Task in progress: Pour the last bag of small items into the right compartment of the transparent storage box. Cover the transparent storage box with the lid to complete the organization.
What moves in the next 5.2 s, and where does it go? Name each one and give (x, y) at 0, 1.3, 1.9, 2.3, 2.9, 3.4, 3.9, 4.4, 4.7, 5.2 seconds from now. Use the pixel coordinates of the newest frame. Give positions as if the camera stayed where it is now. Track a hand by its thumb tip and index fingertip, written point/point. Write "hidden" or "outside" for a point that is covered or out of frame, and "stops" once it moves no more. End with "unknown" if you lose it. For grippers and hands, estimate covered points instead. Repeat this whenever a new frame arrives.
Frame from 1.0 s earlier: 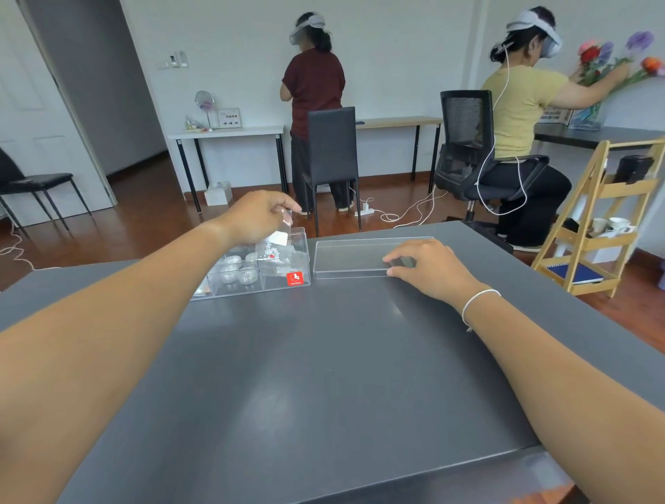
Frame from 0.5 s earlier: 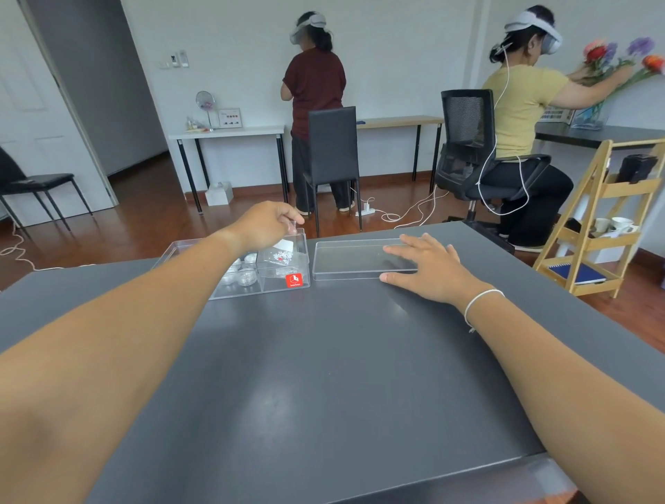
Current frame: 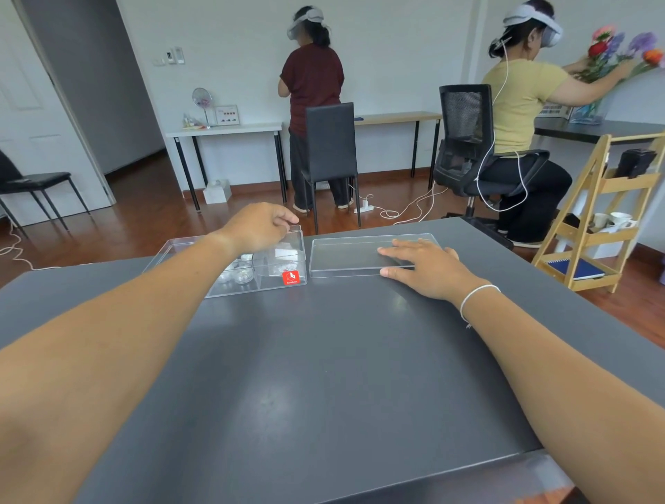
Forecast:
transparent box lid: (372, 254) (369, 231) (336, 214) (274, 206) (234, 231) (230, 240) (228, 238) (227, 242) stops
left hand: (285, 225)/(299, 223) (336, 244)/(320, 209) (294, 226)/(285, 191) (224, 231)/(214, 192) (180, 261)/(171, 228) (176, 272)/(166, 239) (173, 266)/(163, 234) (167, 266)/(161, 240) (167, 278)/(161, 244) (169, 279)/(162, 246)
right hand: (380, 266)/(376, 245) (385, 250)/(386, 230) (366, 245)/(360, 215) (313, 233)/(310, 205) (270, 247)/(276, 219) (270, 254)/(282, 218) (273, 248)/(280, 219) (275, 248)/(280, 221) (273, 262)/(277, 228) (279, 261)/(278, 237)

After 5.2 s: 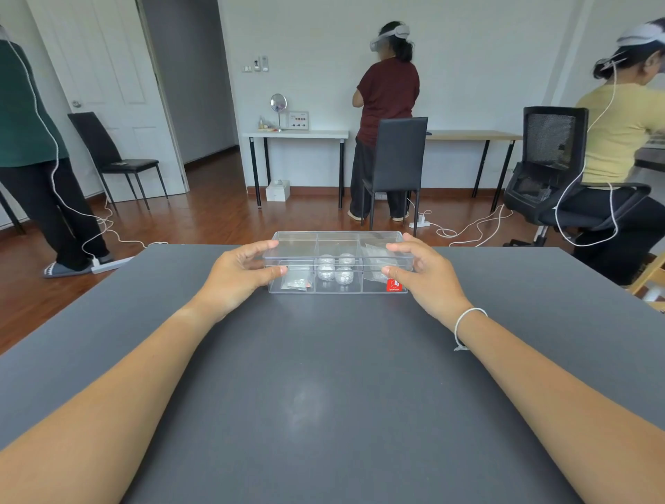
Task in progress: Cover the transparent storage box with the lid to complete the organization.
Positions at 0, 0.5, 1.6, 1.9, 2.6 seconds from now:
right hand: (384, 268)/(384, 245) (385, 269)/(384, 247) (389, 271)/(387, 250) (390, 270)/(388, 250) (395, 273)/(399, 239)

